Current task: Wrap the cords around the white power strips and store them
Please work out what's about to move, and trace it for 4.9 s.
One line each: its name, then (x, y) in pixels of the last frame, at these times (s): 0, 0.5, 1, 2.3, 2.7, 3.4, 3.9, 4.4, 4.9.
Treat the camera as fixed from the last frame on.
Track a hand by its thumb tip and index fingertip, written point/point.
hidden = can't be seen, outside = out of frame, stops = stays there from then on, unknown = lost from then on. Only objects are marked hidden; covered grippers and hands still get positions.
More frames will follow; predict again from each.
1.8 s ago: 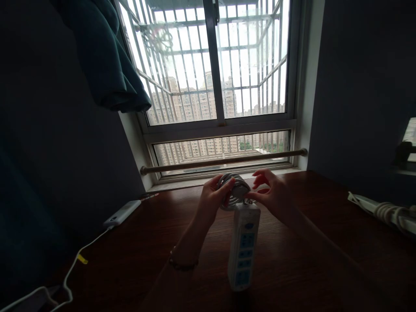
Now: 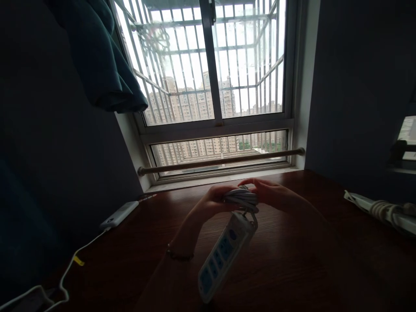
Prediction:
white power strip with blue sockets: (226, 251) (237, 240) (239, 232) (212, 207) (212, 207) (213, 205) stops
left hand: (239, 210)/(244, 193) (245, 203)/(246, 189) (248, 218)/(253, 210) (229, 210)/(226, 197) (223, 209)/(219, 198) (223, 208)/(219, 198) (222, 208)/(217, 198) (224, 208)/(220, 198) (225, 207)/(222, 211)
right hand: (252, 185)/(239, 188) (252, 174)/(253, 180) unknown

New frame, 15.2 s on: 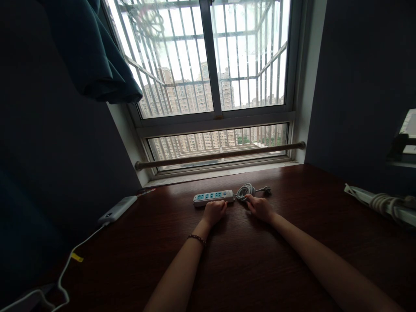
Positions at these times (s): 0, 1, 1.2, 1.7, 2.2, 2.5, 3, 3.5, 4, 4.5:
left hand: (227, 203)/(224, 209) (220, 200)/(214, 188) stops

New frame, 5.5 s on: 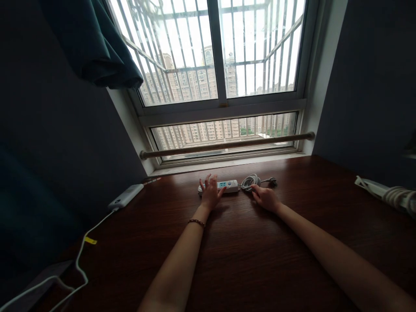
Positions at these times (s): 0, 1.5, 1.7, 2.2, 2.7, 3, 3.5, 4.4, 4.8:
left hand: (226, 187)/(219, 176) (267, 249)/(267, 244) (267, 256)/(274, 259) (265, 253)/(268, 253) (268, 246)/(274, 245) (266, 247)/(273, 245) stops
right hand: (254, 193)/(251, 188) (253, 286)/(233, 256) (248, 271)/(233, 244) (246, 265)/(232, 239) (245, 265)/(233, 238) (245, 266)/(233, 238) (248, 273)/(233, 246) stops

